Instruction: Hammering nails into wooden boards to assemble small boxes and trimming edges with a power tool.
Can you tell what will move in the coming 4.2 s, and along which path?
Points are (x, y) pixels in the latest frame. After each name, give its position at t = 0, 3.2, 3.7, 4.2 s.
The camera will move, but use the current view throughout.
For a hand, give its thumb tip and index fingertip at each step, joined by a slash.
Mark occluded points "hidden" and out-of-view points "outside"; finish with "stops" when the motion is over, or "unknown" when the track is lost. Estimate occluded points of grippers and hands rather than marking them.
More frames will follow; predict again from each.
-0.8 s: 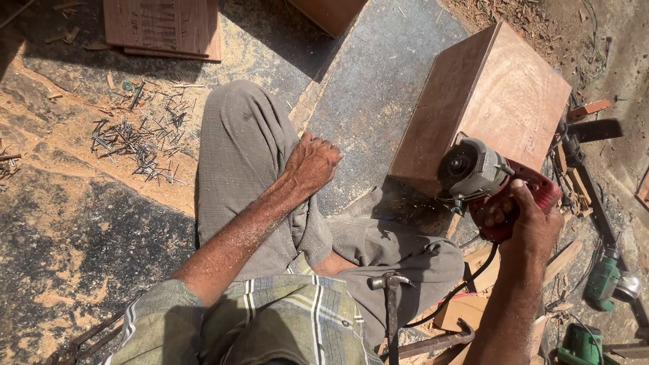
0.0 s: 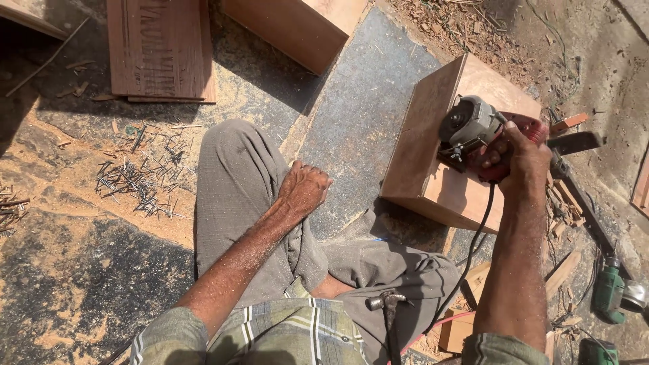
plywood box: (461, 137) (482, 165) (460, 166) outside
left hand: (330, 183)/(320, 186) (410, 154)/(382, 152) (386, 163)/(373, 145) outside

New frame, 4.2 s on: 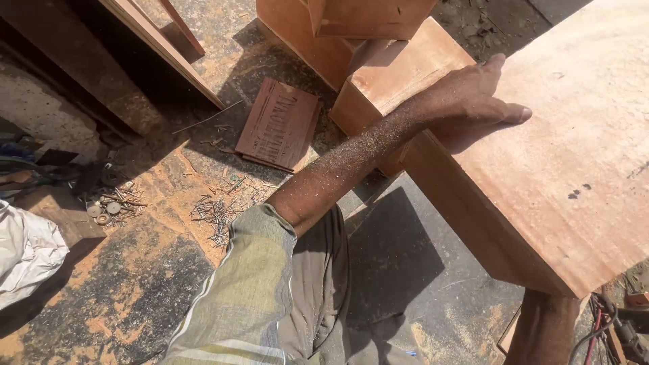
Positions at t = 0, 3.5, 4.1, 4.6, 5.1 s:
plywood box: (548, 162) (479, 136) stops
left hand: (513, 116)/(493, 67) outside (373, 326)/(362, 309) unknown
right hand: (599, 132)/(569, 138) outside outside outside outside

